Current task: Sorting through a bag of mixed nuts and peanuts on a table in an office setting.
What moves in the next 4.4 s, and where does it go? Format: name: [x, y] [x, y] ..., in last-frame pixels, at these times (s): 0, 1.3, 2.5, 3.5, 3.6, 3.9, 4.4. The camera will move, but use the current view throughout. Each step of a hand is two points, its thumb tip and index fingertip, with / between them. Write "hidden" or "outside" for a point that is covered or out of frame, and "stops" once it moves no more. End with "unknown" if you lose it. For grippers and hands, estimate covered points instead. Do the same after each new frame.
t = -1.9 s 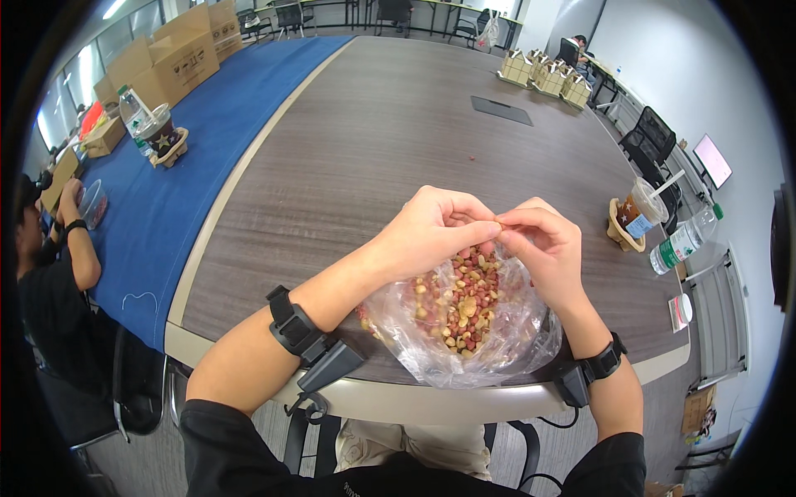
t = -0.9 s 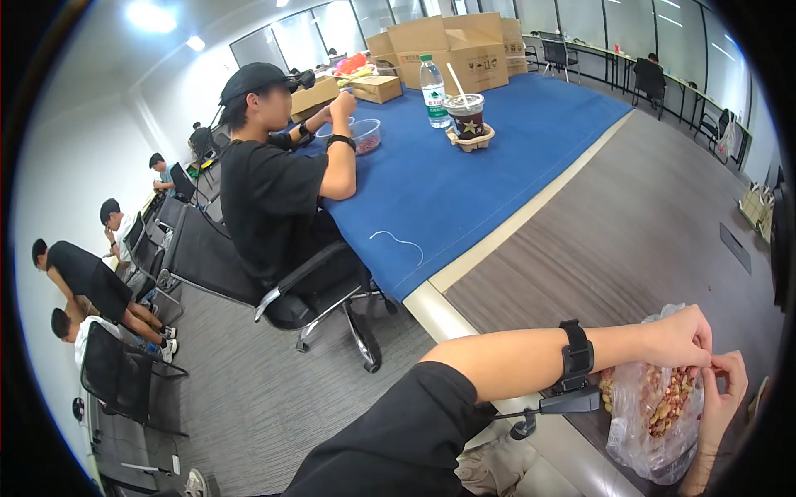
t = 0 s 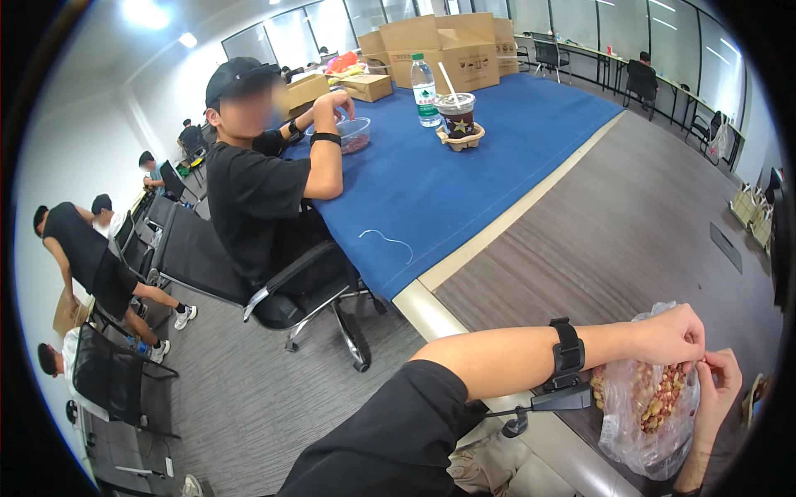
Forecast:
small peanut: [704, 358] [696, 359] [692, 360] stops
right hand: [702, 361]/[706, 359] [692, 363]/[700, 355] [690, 363]/[696, 356] [690, 366]/[697, 358] stops

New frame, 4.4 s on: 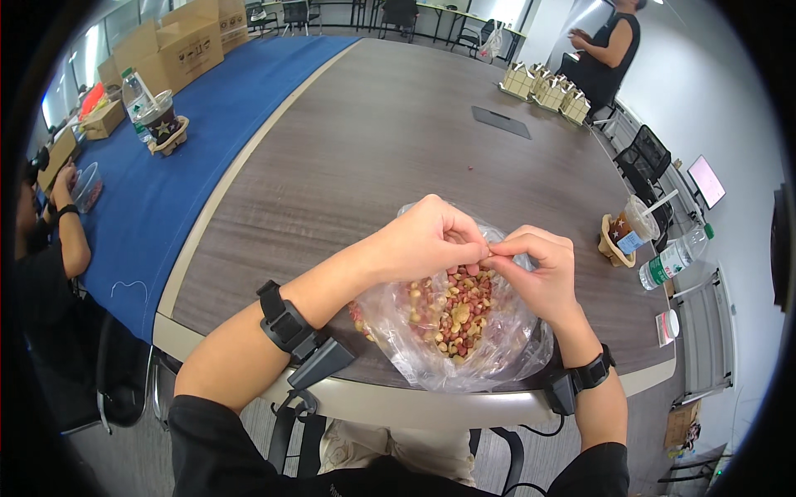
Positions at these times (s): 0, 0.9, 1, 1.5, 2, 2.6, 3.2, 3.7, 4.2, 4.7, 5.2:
left hand: [482, 250]/[484, 257] [484, 247]/[486, 254] [485, 247]/[486, 252] [487, 244]/[486, 251] [488, 244]/[488, 252] [493, 247]/[488, 250] [490, 239]/[492, 248] [489, 236]/[489, 244] [481, 241]/[477, 253] [482, 243]/[482, 252] [487, 246]/[487, 253]

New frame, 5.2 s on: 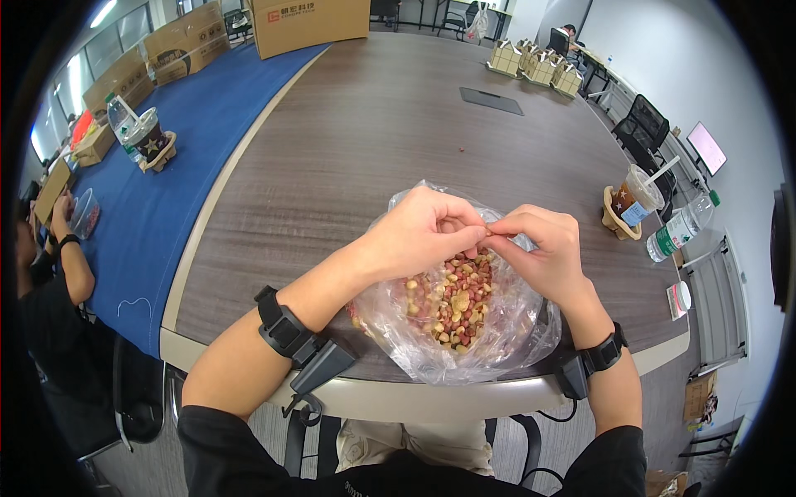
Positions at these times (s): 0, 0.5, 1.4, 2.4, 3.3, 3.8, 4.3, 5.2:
small peanut: [486, 231] [489, 227] [490, 224] [490, 221] [492, 224] [492, 228] [496, 226] [501, 224]
right hand: [488, 236]/[495, 227] [487, 233]/[496, 224] [488, 230]/[494, 217] [489, 225]/[492, 211] [488, 228]/[493, 211] [489, 232]/[493, 216] [492, 230]/[495, 216] [493, 232]/[497, 211]

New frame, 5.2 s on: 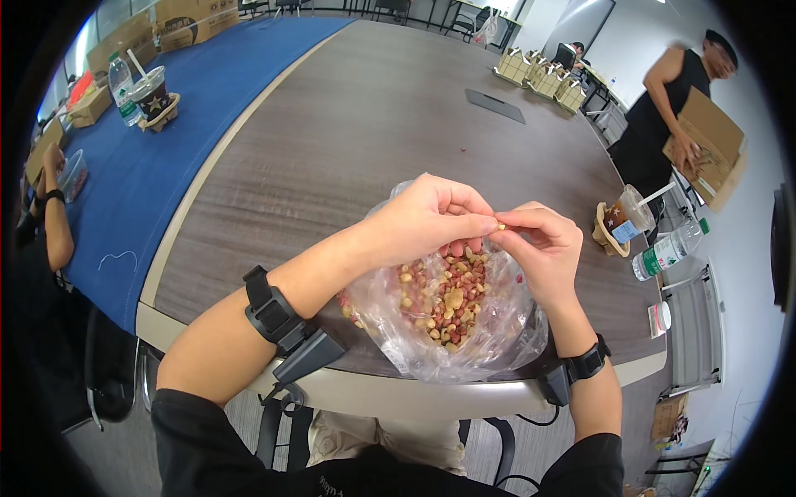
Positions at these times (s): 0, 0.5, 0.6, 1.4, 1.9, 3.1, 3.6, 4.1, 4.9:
right hand: [491, 233]/[498, 213] [490, 232]/[497, 215] [492, 229]/[500, 215] [495, 227]/[502, 216] [491, 233]/[500, 222] [718, 398]/[764, 338] [692, 399]/[741, 350] unknown

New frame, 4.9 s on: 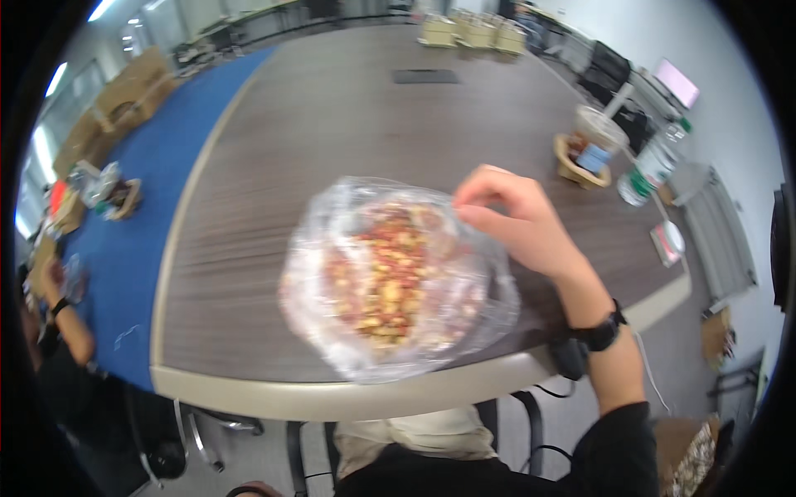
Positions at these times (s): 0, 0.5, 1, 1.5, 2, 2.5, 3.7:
right hand: [463, 209]/[461, 205] [450, 235]/[448, 227] [471, 225]/[466, 217] [469, 230]/[469, 224] [464, 242]/[460, 232] [460, 246]/[455, 236] [445, 256]/[438, 244]

